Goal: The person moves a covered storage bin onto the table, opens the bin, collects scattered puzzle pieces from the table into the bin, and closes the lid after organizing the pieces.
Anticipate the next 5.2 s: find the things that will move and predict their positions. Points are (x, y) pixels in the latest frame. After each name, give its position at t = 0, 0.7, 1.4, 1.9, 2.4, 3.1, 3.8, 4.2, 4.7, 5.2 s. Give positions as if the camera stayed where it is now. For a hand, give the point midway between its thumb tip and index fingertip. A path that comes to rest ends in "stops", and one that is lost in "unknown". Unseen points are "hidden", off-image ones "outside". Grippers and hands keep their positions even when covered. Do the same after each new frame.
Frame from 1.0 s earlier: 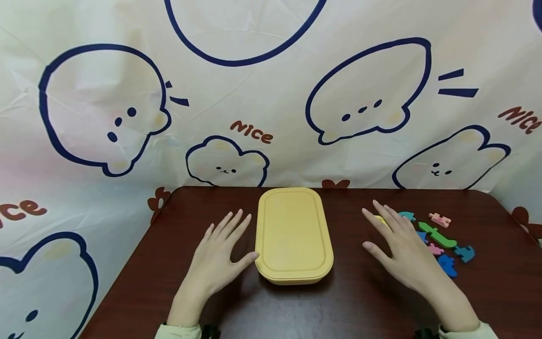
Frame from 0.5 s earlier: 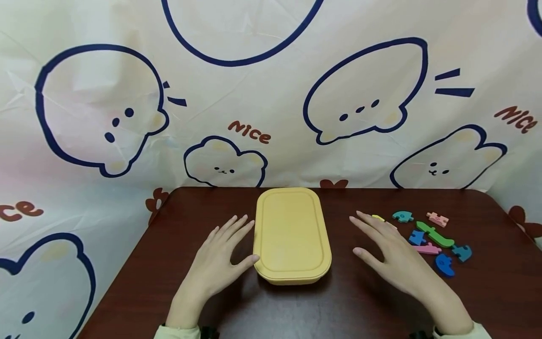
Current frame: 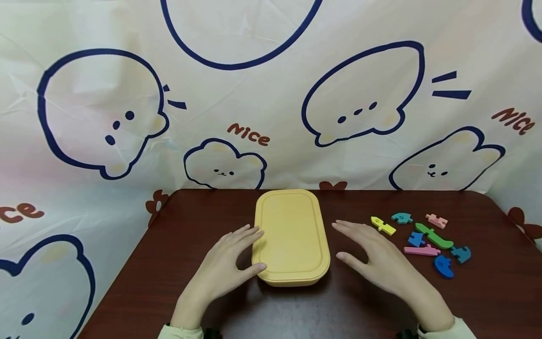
left hand: (260, 249) (265, 259) (266, 269) (269, 270) (269, 270) (269, 268) (266, 247) (264, 238) (258, 226) (255, 223)
right hand: (329, 240) (312, 254) (306, 265) (306, 270) (306, 270) (306, 270) (305, 243) (311, 227) (313, 217) (313, 215)

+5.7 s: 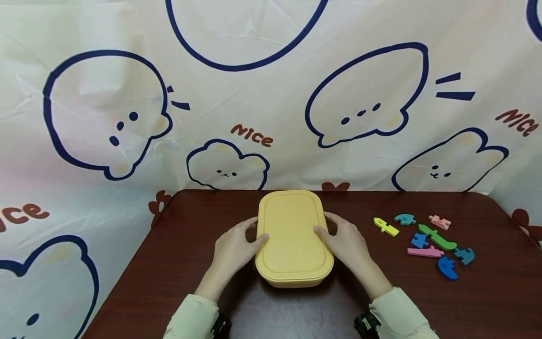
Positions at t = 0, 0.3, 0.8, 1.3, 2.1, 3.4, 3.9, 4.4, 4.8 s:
yellow plastic lid: (294, 235) (294, 235) (294, 235) (293, 234) (294, 233) (272, 230) (254, 233) (236, 237) (225, 238)
left hand: (258, 225) (258, 229) (259, 229) (259, 229) (257, 228) (234, 223) (216, 227) (198, 230) (187, 233)
right hand: (314, 218) (315, 221) (315, 221) (313, 223) (314, 220) (295, 220) (278, 223) (262, 228) (251, 235)

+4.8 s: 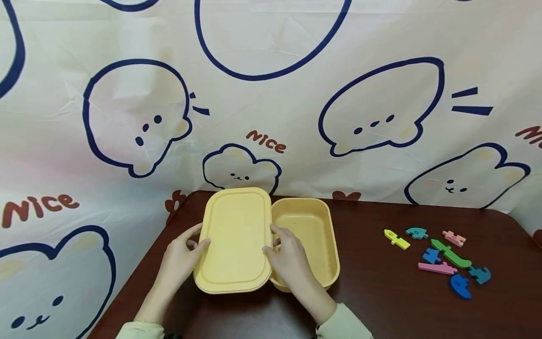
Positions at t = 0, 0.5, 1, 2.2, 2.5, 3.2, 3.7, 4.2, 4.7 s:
yellow plastic lid: (235, 238) (221, 238) (215, 238) (208, 243) (207, 246) stops
left hand: (200, 231) (189, 228) (183, 229) (179, 234) (179, 239) (180, 243) (182, 236) (185, 239) (201, 238)
right hand: (260, 237) (247, 241) (238, 241) (228, 250) (227, 254) (227, 253) (220, 244) (218, 244) (228, 243)

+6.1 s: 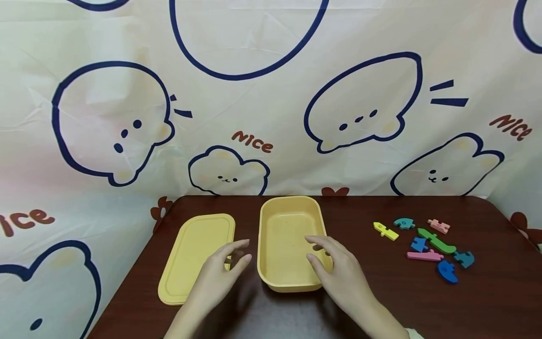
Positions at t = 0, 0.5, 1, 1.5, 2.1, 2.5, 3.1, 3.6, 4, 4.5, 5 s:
left hand: (244, 249) (249, 239) (253, 236) (255, 232) (257, 240) stops
right hand: (300, 248) (325, 251) (334, 253) (340, 253) (348, 250) (357, 244) (366, 236) (370, 228) (372, 229) stops

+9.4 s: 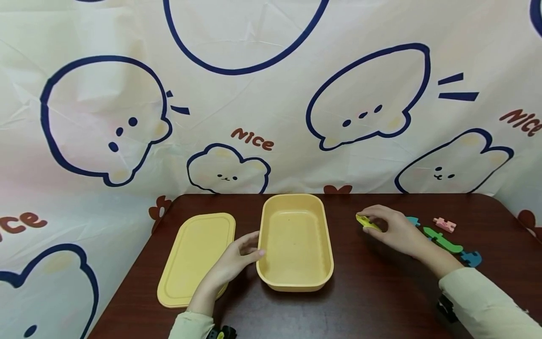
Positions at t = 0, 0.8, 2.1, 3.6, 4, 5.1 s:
yellow puzzle piece: (367, 222) (349, 225) (316, 238) (307, 258) (307, 259) (301, 271)
right hand: (354, 222) (336, 225) (304, 240) (294, 259) stops

